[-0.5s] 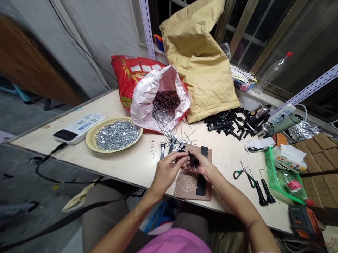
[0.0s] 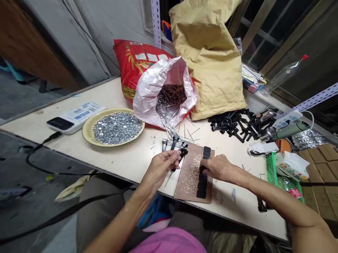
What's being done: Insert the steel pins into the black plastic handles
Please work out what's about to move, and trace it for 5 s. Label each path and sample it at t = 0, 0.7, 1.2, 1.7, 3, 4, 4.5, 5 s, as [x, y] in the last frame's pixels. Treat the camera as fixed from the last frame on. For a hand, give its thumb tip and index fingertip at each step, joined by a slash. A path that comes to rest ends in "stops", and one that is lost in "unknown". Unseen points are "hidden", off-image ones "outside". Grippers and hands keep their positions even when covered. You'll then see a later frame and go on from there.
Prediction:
black plastic handle: [202, 169] hidden hidden hidden [181, 160] [174, 143] [188, 154] [189, 159]
left hand: [184, 154]/[181, 153] [188, 157]/[186, 161] [190, 158]/[187, 164] [197, 167]/[203, 169] [193, 168]/[195, 167] [183, 150]/[184, 149] [194, 159]/[195, 160] [197, 162]/[199, 165]
right hand: [209, 165]/[205, 164] [211, 164]/[214, 161] [213, 160]/[212, 155] [189, 159]/[193, 153] [219, 121]/[207, 103] [203, 141]/[196, 132] [168, 140]/[159, 120] [169, 147]/[167, 131]

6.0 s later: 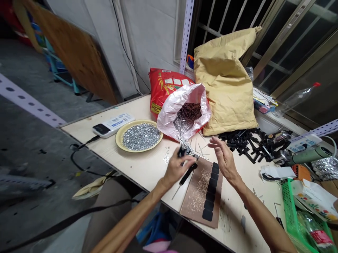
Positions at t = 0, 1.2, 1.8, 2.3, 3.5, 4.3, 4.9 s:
black plastic handle: [182, 151] [196, 161] [213, 163] [203, 179] [215, 175] [217, 180] [213, 171]
left hand: [197, 161]/[197, 161] [201, 173]/[203, 176] [194, 173]/[191, 176] [200, 173]/[197, 172] [186, 173]/[184, 174] [187, 177]/[186, 178] [182, 177]/[182, 178]
right hand: [217, 148]/[210, 137] [198, 163]/[195, 150] [216, 164]/[217, 159] [202, 185]/[207, 177] [216, 181]/[216, 180] [221, 182]/[219, 182] [210, 169]/[210, 170]

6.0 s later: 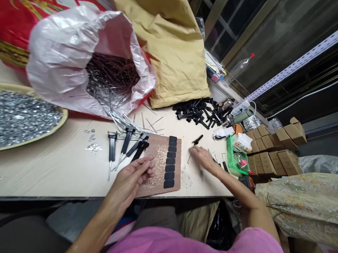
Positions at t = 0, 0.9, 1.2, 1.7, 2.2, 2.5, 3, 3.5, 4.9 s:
black plastic handle: [198, 140] [188, 148] [175, 157] [164, 163] [160, 156] [164, 154] [151, 144] [152, 145] hidden
left hand: [154, 163]/[151, 159] [180, 161]/[178, 151] [168, 161]/[173, 155] [156, 158]/[165, 155] [155, 156]/[162, 152] [159, 157]/[164, 153] [157, 150]/[157, 153] [153, 148]/[154, 150] [172, 165]/[171, 164]
right hand: [197, 152]/[190, 150] [187, 152]/[184, 154] [181, 158]/[177, 146] [189, 154]/[183, 154] [179, 152]/[183, 149] [173, 150]/[169, 154] [174, 148]/[172, 139] [174, 142]/[170, 140] [154, 149]/[135, 139]

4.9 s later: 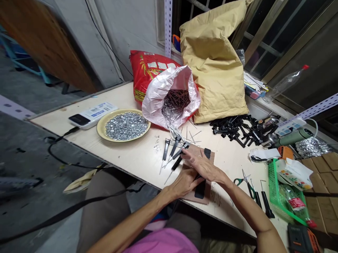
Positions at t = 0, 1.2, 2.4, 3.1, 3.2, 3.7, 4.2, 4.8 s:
left hand: [202, 178]/[202, 178] [194, 161]/[191, 166] [156, 144]/[164, 141] [140, 142]/[162, 136] [137, 141]/[162, 136] [153, 157]/[161, 135] [138, 151]/[149, 127] [162, 149]/[165, 149]
right hand: [191, 159]/[180, 149] [186, 170]/[177, 171] [186, 153]/[181, 149] [172, 151]/[174, 154] [172, 151]/[174, 154] [175, 155]/[165, 155] [172, 152]/[164, 150] [187, 147]/[182, 145]

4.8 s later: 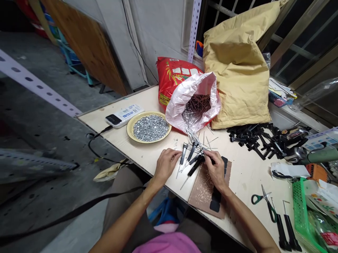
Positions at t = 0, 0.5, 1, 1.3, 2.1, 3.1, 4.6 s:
thin steel pin: hidden hidden [197, 154] [192, 156] [193, 159] [190, 160] [198, 158]
left hand: [181, 154]/[183, 154] [184, 156]/[186, 157] [190, 153]/[189, 155] [191, 155]/[188, 155] [191, 158]/[192, 157] [192, 157]/[192, 158] [189, 155]/[188, 157]
right hand: [206, 156]/[202, 152] [206, 158]/[200, 154] [202, 159]/[196, 156] [198, 160]/[192, 158] [198, 162]/[194, 162] [195, 162]/[191, 159] [203, 160]/[200, 160]

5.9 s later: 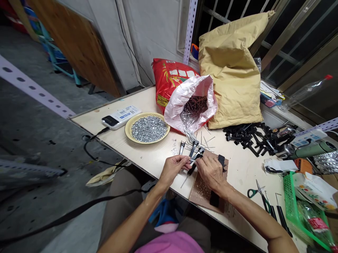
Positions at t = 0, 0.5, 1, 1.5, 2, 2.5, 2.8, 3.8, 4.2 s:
black plastic handle: hidden hidden hidden hidden [201, 165] [203, 165] [207, 166] [248, 178] [246, 178]
left hand: [192, 157]/[190, 159] [191, 157]/[189, 160] [189, 159]/[190, 166] [189, 159]/[190, 166] [189, 159]/[189, 166] [191, 158]/[190, 166] [183, 155]/[196, 161] [206, 178]/[211, 167] [205, 177]/[210, 167]
right hand: [196, 161]/[197, 164] [196, 160]/[196, 162] [196, 162]/[196, 164] [196, 162]/[195, 164] [195, 162]/[194, 163] [196, 162]/[195, 164] [200, 162]/[197, 165] [226, 177]/[220, 178] [223, 179]/[219, 182]

